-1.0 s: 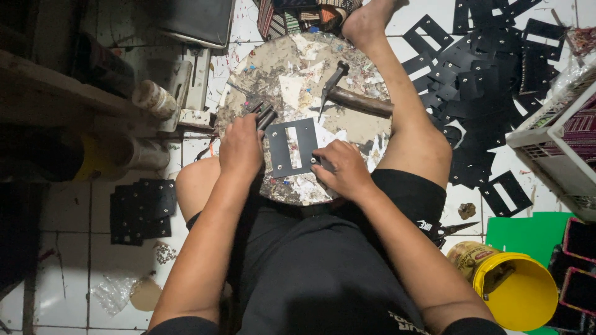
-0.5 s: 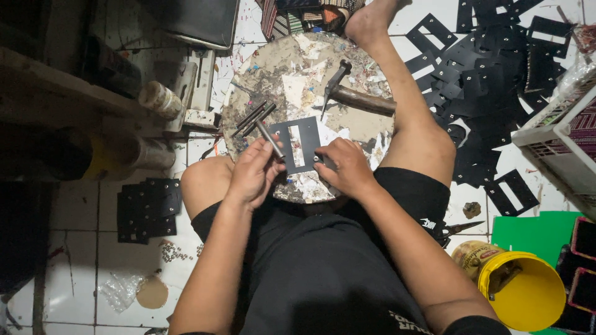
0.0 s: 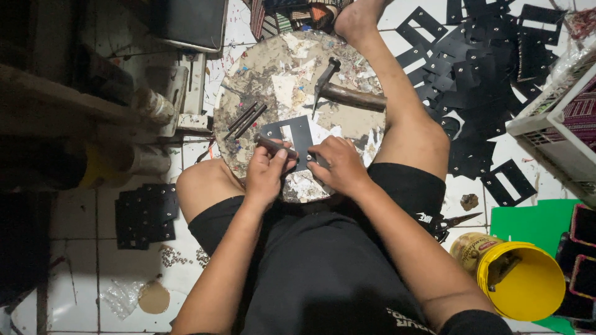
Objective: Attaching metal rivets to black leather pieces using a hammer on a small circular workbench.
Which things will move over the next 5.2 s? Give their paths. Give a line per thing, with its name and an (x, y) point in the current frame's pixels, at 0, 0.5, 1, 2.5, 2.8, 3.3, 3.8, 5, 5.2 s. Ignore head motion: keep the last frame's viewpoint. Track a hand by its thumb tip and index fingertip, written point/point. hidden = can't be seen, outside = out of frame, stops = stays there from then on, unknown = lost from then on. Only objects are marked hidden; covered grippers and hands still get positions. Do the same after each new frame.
thick steel rivet setter: (277, 147) (297, 152) (298, 153) (306, 156) (310, 156) (313, 155) (309, 157) (311, 155) (306, 159)
wooden-handled hammer: (345, 95) (345, 95) (345, 95) (345, 95) (345, 95) (357, 134) (333, 157) (339, 149) (334, 159)
left hand: (282, 152)/(279, 143) (300, 157)/(298, 147) (302, 158)/(300, 148) (306, 162)/(306, 152) (306, 163)/(308, 152) (305, 166)/(309, 154) stops
right hand: (310, 165)/(310, 151) (310, 164)/(310, 151) (310, 164)/(310, 150) (327, 142)/(323, 132) (347, 105)/(357, 88) (353, 150)/(362, 144) (333, 178)/(356, 179) (338, 175)/(359, 177) (332, 179)/(353, 175)

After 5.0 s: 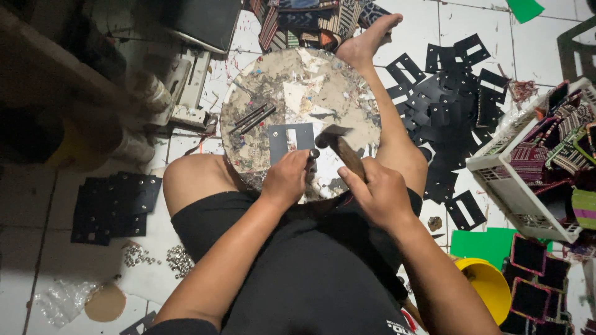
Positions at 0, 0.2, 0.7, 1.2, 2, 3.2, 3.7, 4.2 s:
thick steel rivet setter: (312, 158) (307, 161) (309, 157) (302, 153) (286, 148) (184, 219) (256, 148) (253, 151)
wooden-handled hammer: (345, 153) (337, 163) (348, 142) (353, 135) stops
left hand: (306, 164)/(309, 157) (307, 165)/(308, 160) (306, 165)/(306, 158) (308, 161)/(305, 155) (295, 152)/(294, 150) (190, 224)/(189, 217) (256, 158)/(248, 145) (136, 236)/(129, 230)
right hand: (343, 175)/(360, 179) (335, 179)/(352, 179) (345, 159)/(357, 164) (323, 166)/(324, 162) (309, 178)/(309, 164) (310, 180)/(311, 171) stops

